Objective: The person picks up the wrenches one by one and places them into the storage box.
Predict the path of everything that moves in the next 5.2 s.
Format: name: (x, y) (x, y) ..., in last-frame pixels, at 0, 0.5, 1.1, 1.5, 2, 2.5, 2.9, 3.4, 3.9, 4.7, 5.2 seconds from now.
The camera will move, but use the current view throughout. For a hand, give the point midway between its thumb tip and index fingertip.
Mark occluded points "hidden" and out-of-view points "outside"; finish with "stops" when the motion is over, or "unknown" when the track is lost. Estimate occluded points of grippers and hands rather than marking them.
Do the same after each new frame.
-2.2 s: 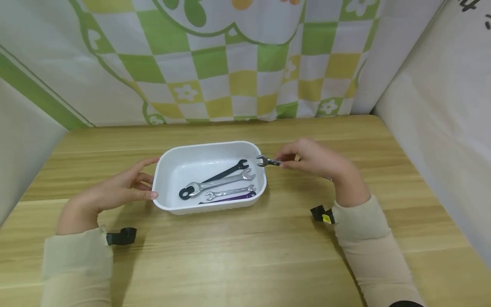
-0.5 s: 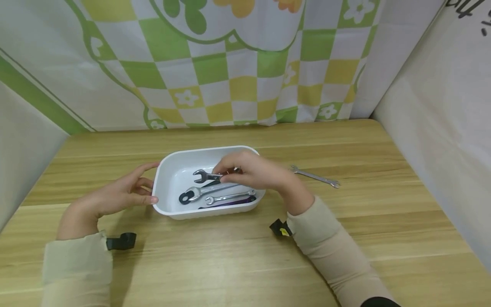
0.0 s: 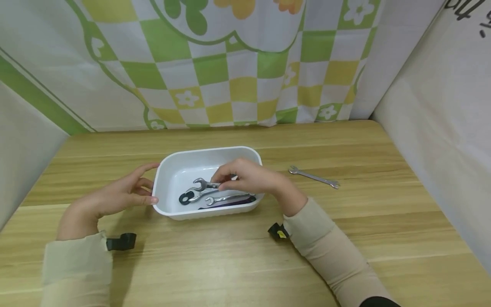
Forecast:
right hand: (210, 188) (210, 192) (212, 194) (213, 195) (214, 193) (215, 194) (220, 189) (234, 175) (258, 163) (293, 157) (298, 164)

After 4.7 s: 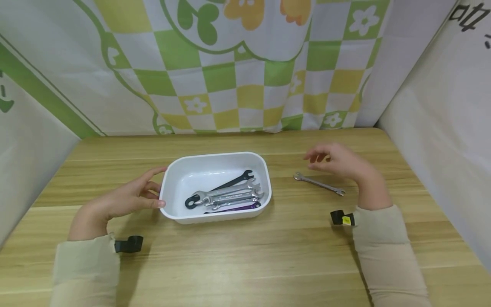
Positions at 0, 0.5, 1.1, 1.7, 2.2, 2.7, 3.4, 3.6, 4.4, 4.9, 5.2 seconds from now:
small silver open-end wrench: (319, 184) (319, 184) (319, 184) (318, 186) (316, 188) (317, 189) (315, 187) (313, 186) (306, 176) (299, 172) (296, 171)
right hand: (299, 162) (303, 170) (303, 179) (303, 184) (304, 187) (304, 188) (301, 187) (299, 186) (292, 177) (287, 173) (285, 171)

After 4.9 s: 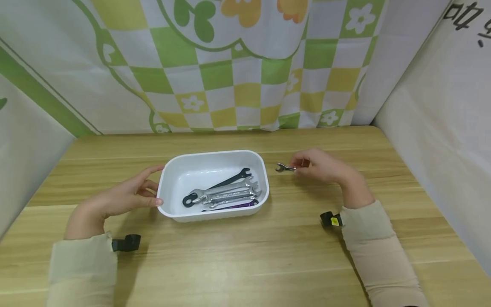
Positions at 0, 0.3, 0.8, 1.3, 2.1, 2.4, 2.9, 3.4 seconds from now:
small silver open-end wrench: (297, 169) (294, 168) (281, 167) (267, 166) (230, 162) (224, 167) (219, 176) (219, 181)
right hand: (285, 171) (282, 169) (271, 169) (256, 167) (221, 166) (214, 169) (209, 178) (210, 180)

